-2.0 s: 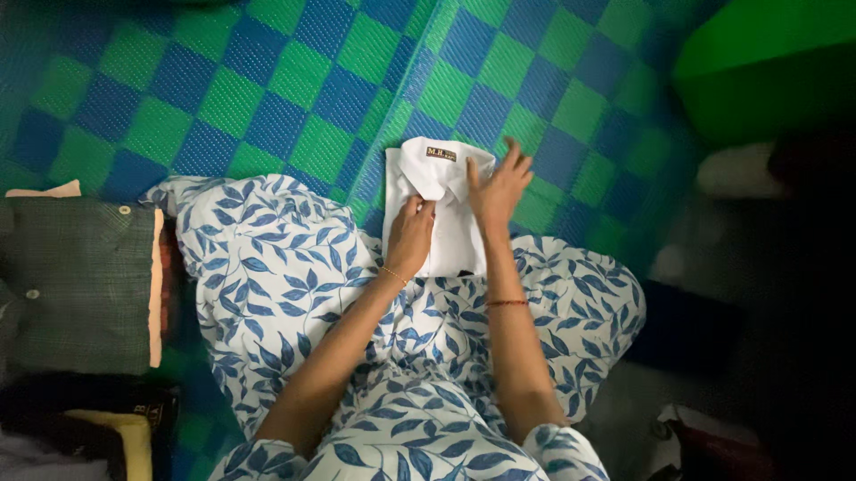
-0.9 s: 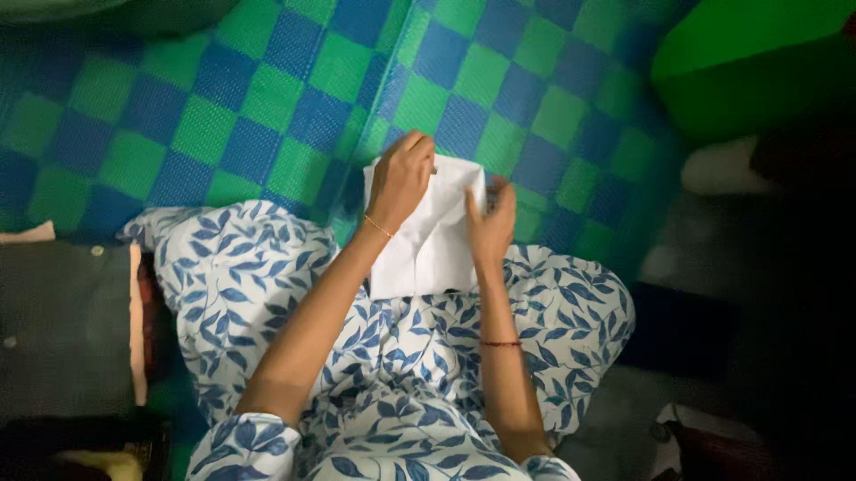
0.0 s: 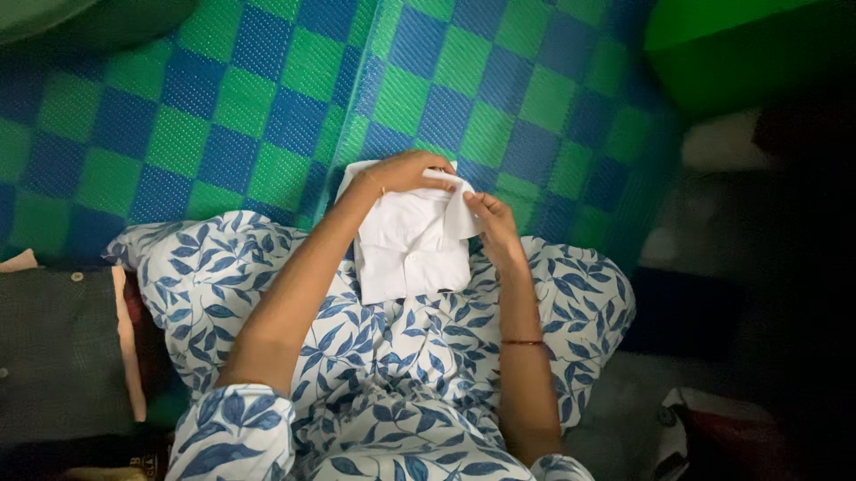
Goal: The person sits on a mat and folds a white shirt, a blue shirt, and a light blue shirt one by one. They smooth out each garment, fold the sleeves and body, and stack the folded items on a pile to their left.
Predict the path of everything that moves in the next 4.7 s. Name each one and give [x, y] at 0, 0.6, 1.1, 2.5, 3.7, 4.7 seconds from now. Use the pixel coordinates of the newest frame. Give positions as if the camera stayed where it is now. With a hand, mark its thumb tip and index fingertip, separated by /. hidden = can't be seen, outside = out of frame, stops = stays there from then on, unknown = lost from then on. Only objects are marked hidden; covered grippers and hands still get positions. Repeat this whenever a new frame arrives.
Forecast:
left hand: [450, 184]/[452, 176] [451, 195]/[449, 191] [448, 205]/[453, 190] [387, 228]/[383, 219] [381, 213]/[364, 204] [419, 233]/[411, 197]
right hand: [469, 197]/[463, 203] [464, 205]/[454, 213] [476, 194]/[466, 193] [462, 194]/[452, 211] [427, 246]/[412, 220] [429, 216]/[432, 185]

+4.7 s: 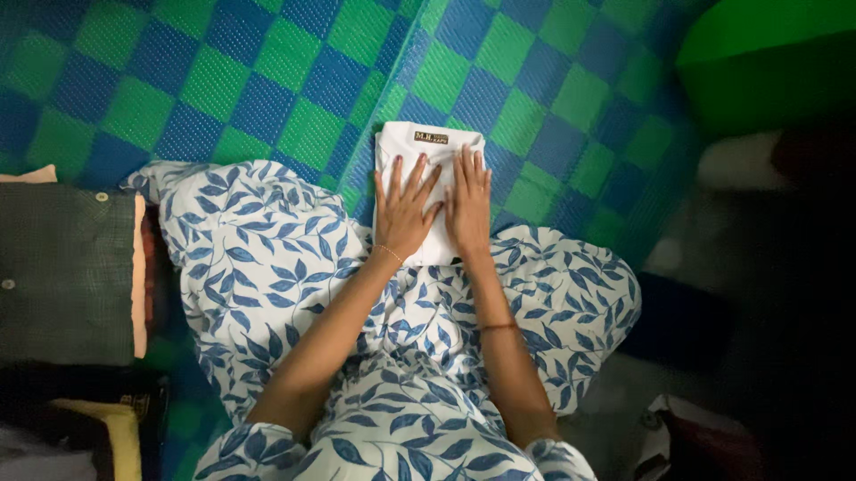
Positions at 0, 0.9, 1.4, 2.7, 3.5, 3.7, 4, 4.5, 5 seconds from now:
white collared shirt: [429, 194] [442, 194] [428, 178] outside outside outside outside outside outside
left hand: [438, 204]/[437, 167] [415, 193]/[398, 188] [375, 220]/[324, 176] [55, 360]/[22, 372] outside [30, 398]/[39, 385] outside outside outside
right hand: [451, 189]/[459, 158] [479, 192]/[492, 186] [477, 205]/[487, 164] [81, 309]/[74, 278] outside outside outside outside outside

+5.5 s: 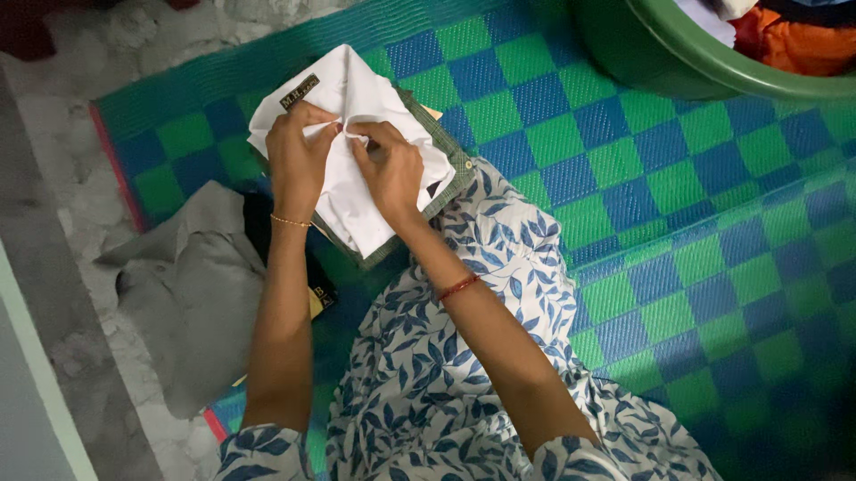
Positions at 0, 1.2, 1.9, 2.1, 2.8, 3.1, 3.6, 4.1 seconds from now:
left hand: [338, 126]/[328, 119] [340, 129]/[334, 130] [340, 138]/[341, 126] [341, 138]/[341, 127] [349, 141]/[345, 127] stops
right hand: [353, 141]/[354, 130] [350, 149]/[357, 140] [351, 147]/[358, 135] [352, 144]/[365, 136] stops

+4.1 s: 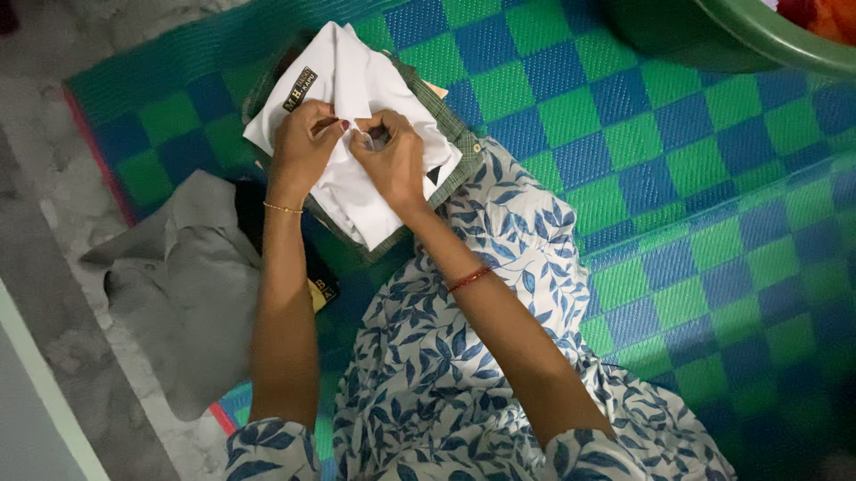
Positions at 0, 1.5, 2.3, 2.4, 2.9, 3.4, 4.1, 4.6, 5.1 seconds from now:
left hand: [346, 124]/[338, 119] [353, 133]/[336, 113] [350, 130]/[323, 107] [347, 128]/[320, 107] [346, 125]/[329, 112] [351, 137]/[345, 130] [342, 131]/[335, 122] [296, 98]/[286, 88] [271, 105]/[268, 101]
right hand: [357, 133]/[366, 129] [364, 128]/[366, 124] [366, 124]/[361, 121] [358, 133]/[359, 122] [356, 132]/[366, 124] [360, 136]/[369, 132] [351, 130]/[356, 127] [362, 141]/[353, 124] [370, 220]/[357, 181]

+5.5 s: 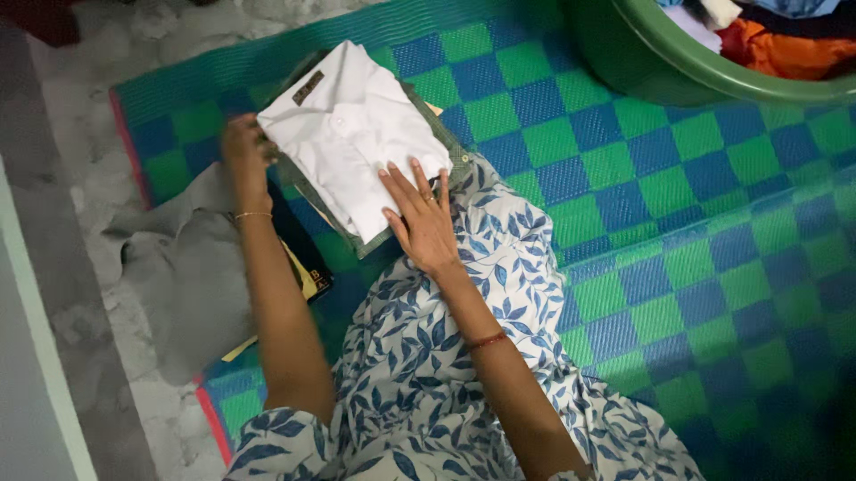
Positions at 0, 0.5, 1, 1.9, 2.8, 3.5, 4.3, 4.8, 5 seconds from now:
white collared shirt: [353, 139] [354, 139] [341, 111] stops
blue T-shirt: hidden hidden outside outside [667, 394] outside outside outside outside
left hand: [238, 119]/[251, 118] [261, 88]/[250, 96] [382, 154]/[381, 115] [537, 165]/[563, 164] [596, 369]/[640, 343] [838, 302]/outside [773, 436]/outside [748, 277]/[806, 264] [819, 265]/outside
right hand: [384, 210]/[382, 172] [383, 212]/[375, 182] [436, 210]/[438, 175] outside [743, 443]/[740, 437] outside [807, 454]/[813, 424] outside outside

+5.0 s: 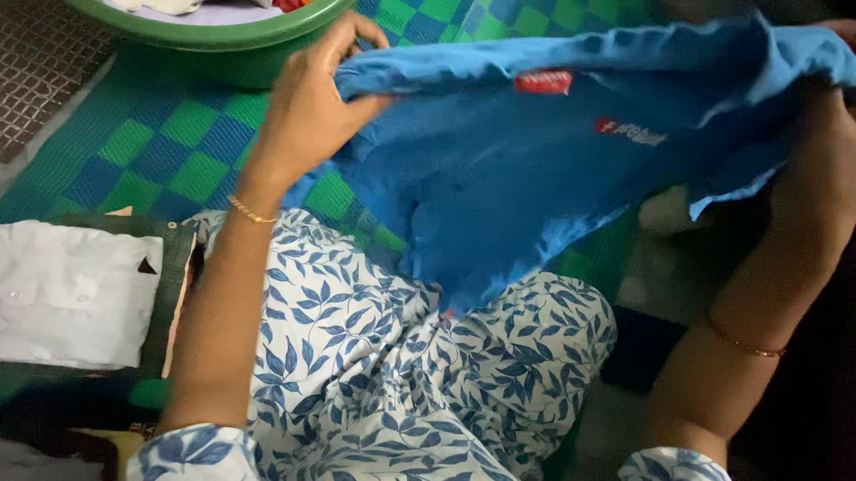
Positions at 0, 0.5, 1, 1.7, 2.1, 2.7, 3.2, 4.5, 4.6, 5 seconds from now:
blue T-shirt: [548, 147] [511, 107] [620, 41] [448, 134] [458, 146] [463, 156] [464, 139] [478, 152] [474, 153] [469, 144]
left hand: [382, 90]/[376, 53] outside [226, 39]/outside [350, 216]/[335, 216] [364, 225]/[348, 218] [359, 226]/[345, 237] [417, 253]/[408, 233] [399, 263]/[407, 245] [404, 266]/[407, 246] [405, 274]/[406, 254]
right hand: [811, 89]/[785, 79] [805, 73]/[780, 69] [844, 129]/[815, 118] [531, 245]/[544, 242] [535, 257]/[560, 254] [450, 65]/[459, 67] [446, 43]/[447, 47] [501, 220]/[508, 214] [499, 215]/[504, 209] [468, 85]/[465, 95]

